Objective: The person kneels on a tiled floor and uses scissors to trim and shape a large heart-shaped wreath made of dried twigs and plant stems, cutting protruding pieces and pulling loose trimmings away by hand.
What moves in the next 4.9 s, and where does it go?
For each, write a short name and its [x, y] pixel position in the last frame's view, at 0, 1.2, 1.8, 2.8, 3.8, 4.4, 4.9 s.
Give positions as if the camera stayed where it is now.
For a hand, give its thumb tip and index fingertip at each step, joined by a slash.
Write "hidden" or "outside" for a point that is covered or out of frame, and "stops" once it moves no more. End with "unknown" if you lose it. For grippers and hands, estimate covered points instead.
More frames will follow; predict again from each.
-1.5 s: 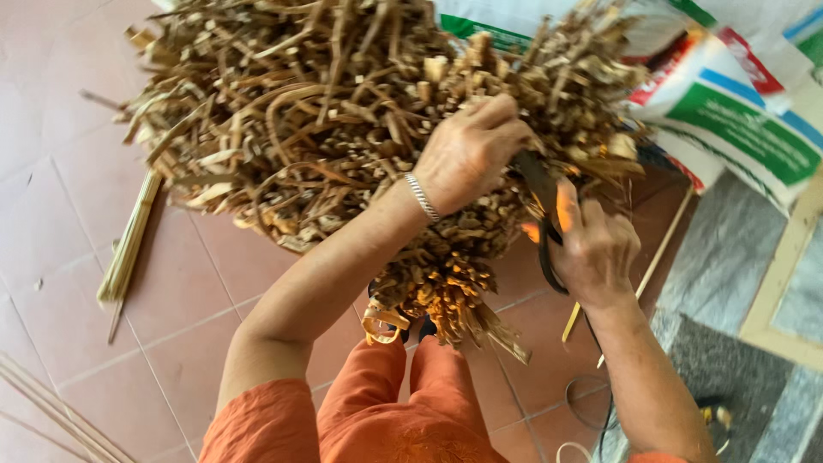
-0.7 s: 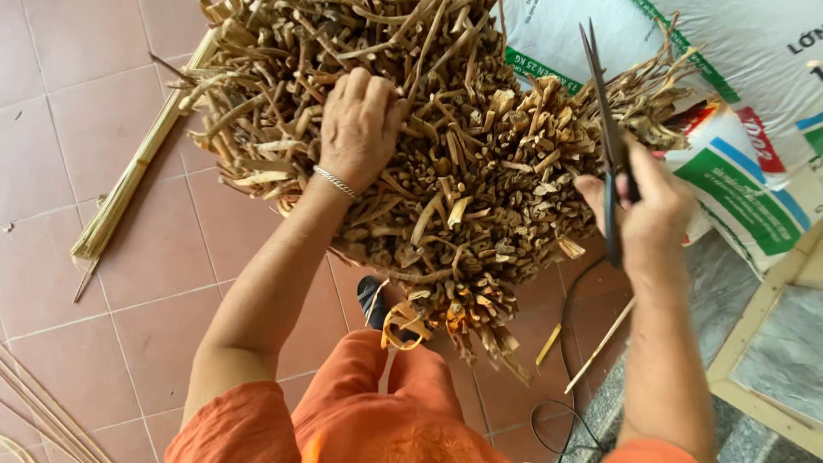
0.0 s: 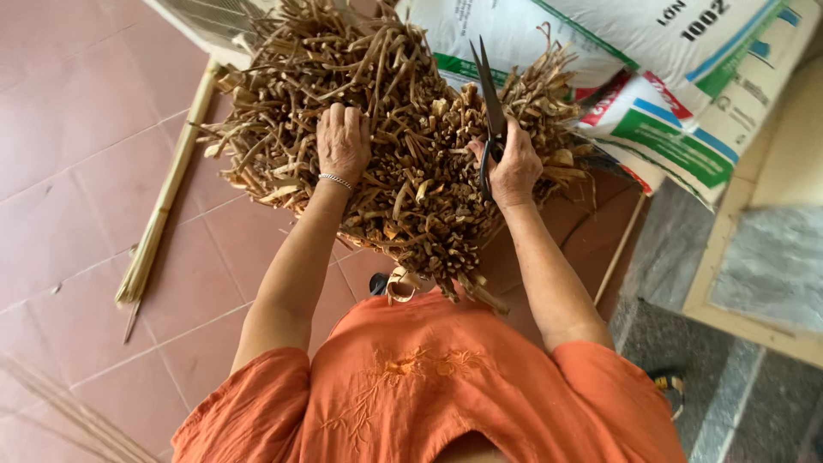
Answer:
large black-handled metal scissors: [494, 118] [503, 198] [485, 187] [456, 193] [446, 188] [463, 178] [463, 152]
left hand: [364, 118]/[357, 116] [408, 143]/[406, 141] [406, 158]/[407, 157] [378, 166]/[376, 177] [381, 165]/[385, 170] [402, 244]/[394, 221] unknown
right hand: [469, 141]/[507, 115] [538, 188]/[492, 220] [504, 178]/[475, 211] [484, 168]/[450, 220] [467, 176]/[447, 219] [480, 166]/[458, 198] [483, 149]/[462, 175]

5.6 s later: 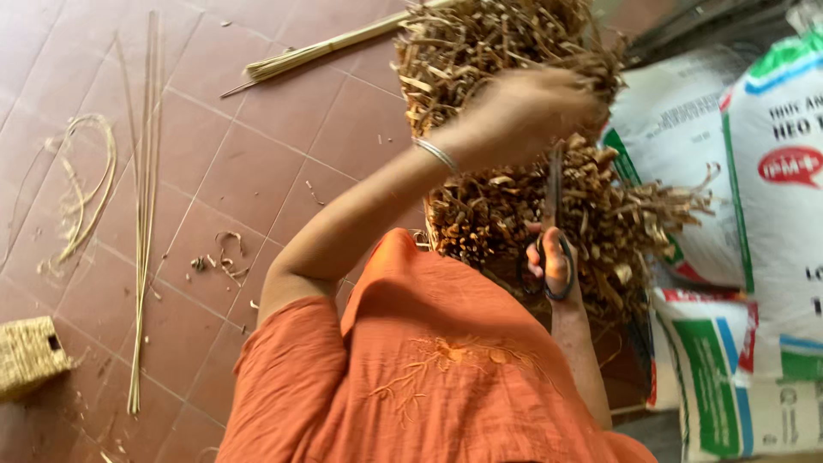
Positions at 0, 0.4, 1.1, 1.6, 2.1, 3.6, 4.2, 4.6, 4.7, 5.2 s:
large black-handled metal scissors: [550, 221] [527, 234] [532, 204] [503, 189] [546, 215] [537, 258] [511, 248] [496, 246] stops
left hand: [572, 133]/[582, 139] [457, 138]/[474, 128] [449, 137]/[453, 145] [466, 138]/[467, 144] [424, 160]/[419, 151] [421, 204]/[411, 201] [466, 209]/[452, 206] stops
right hand: [551, 232]/[528, 231] [515, 244]/[527, 226] [512, 242]/[544, 194] [492, 214]/[523, 185] [534, 247]/[548, 208] [538, 286]/[537, 249] [505, 288]/[527, 236] [489, 279]/[510, 237] [488, 278]/[509, 242] [489, 277]/[514, 255]

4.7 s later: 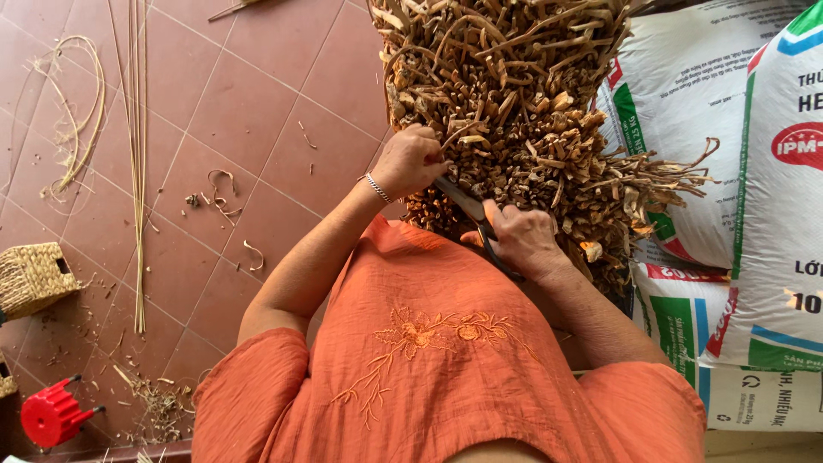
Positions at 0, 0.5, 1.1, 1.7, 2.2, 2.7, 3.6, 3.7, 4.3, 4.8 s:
large black-handled metal scissors: [475, 210] [476, 210] [493, 218] [649, 129] [612, 79] [606, 61] [593, 68] [592, 69] [574, 89] [564, 40]
left hand: [444, 167]/[435, 164] [449, 166]/[440, 163] [418, 124]/[416, 126] [439, 140]/[444, 135] [435, 145]/[442, 140] [442, 147]/[449, 142] [444, 144]/[451, 138] [441, 147]/[448, 142] [446, 148]/[455, 144] [450, 148]/[457, 145]
right hand: [465, 239]/[492, 204] [465, 239]/[495, 217] [490, 237]/[496, 214] [604, 161]/[670, 130] [572, 116]/[640, 69] [566, 101]/[634, 57] [565, 93]/[618, 68] [566, 93]/[615, 69] [638, 75]/[545, 105] [618, 25]/[532, 61]

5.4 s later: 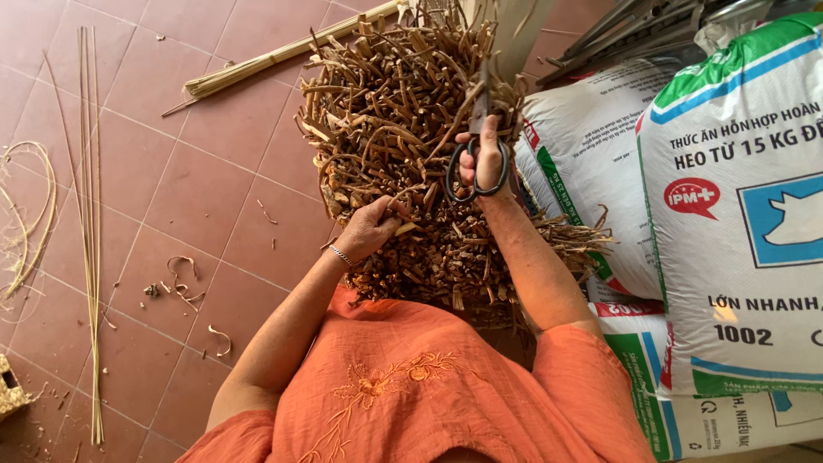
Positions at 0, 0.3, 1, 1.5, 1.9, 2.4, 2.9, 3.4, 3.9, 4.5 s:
large black-handled metal scissors: [480, 122] [479, 122] [486, 100] [464, 115] [461, 79] [455, 78] [458, 66] [464, 67] [471, 121] [481, 120]
left hand: [398, 221]/[405, 217] [398, 221]/[405, 216] [398, 221]/[406, 218] [399, 223]/[407, 219] [401, 222]/[406, 217] [399, 222]/[405, 218] [402, 220]/[408, 216] [403, 213]/[410, 208] [488, 242]/[514, 217] [562, 400]/[674, 401]
right hand: [498, 116]/[458, 140] [508, 122]/[454, 135] [516, 92]/[462, 101] [505, 108]/[440, 124] [506, 62]/[434, 83] [481, 58]/[430, 84] [498, 45]/[429, 66] [492, 45]/[441, 68] [477, 120]/[452, 138] [476, 122]/[463, 134]

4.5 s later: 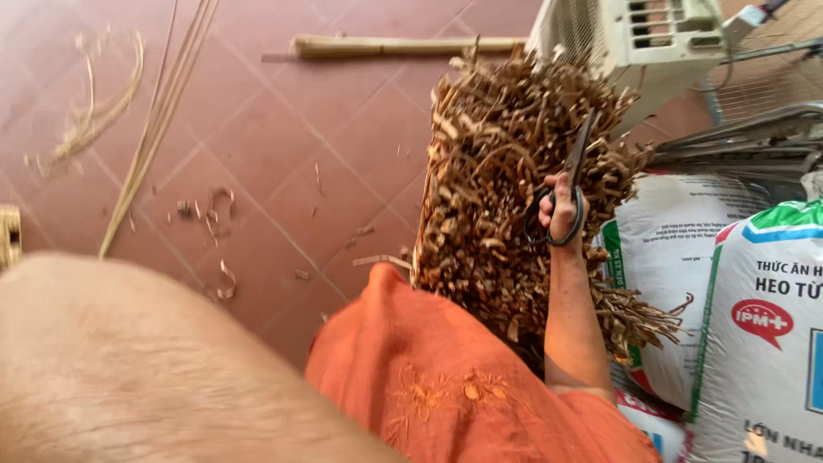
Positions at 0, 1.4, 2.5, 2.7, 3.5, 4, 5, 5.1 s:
large black-handled metal scissors: [571, 174] [548, 207] [488, 239] [466, 225] [463, 225] [464, 243] [442, 220] [444, 213]
left hand: [665, 458]/outside [482, 175]/[491, 153] [416, 141]/[418, 122] [444, 136]/[438, 115] [418, 180]/[418, 181] [430, 170]/[444, 162] [418, 144]/[420, 144] [422, 144]/[425, 143]
right hand: [567, 174]/[547, 180] [570, 225]/[522, 204] [520, 250]/[463, 239] [497, 226]/[444, 231] [487, 227]/[443, 234] [496, 244]/[443, 252] [470, 217]/[426, 236] [473, 206]/[429, 223]

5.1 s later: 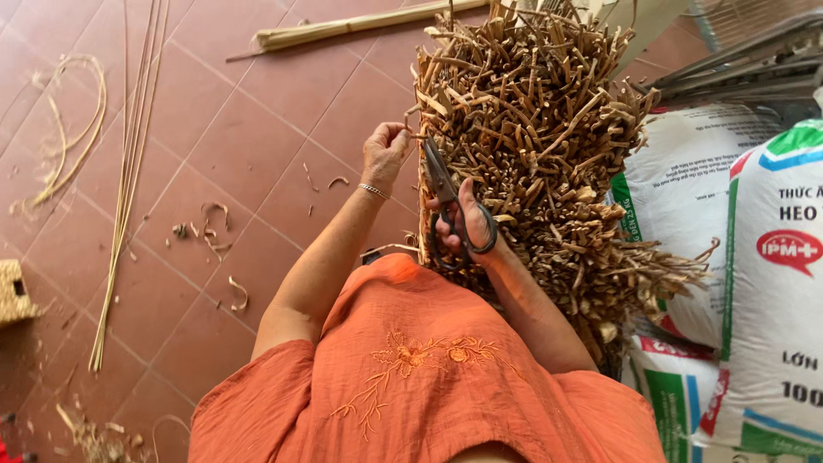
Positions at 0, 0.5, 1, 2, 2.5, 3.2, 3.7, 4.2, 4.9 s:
large black-handled metal scissors: [445, 193] [478, 188] [480, 192] [466, 174] [466, 170] [463, 152] [466, 147] [452, 154] [460, 174]
left hand: [410, 125]/[412, 124] [418, 145]/[419, 144] [388, 167]/[391, 166] [456, 117]/[448, 120] [441, 81]/[442, 91] [498, 99]/[489, 93] [490, 103]/[480, 98] [487, 93]/[480, 91] [461, 43]/[467, 39]
right hand: [473, 181]/[431, 206] [492, 183]/[463, 197] [485, 199]/[467, 209] [494, 180]/[445, 183] [482, 181]/[441, 178] [488, 170]/[440, 154] [488, 159]/[441, 151] [480, 172]/[427, 158] [470, 197]/[437, 175]

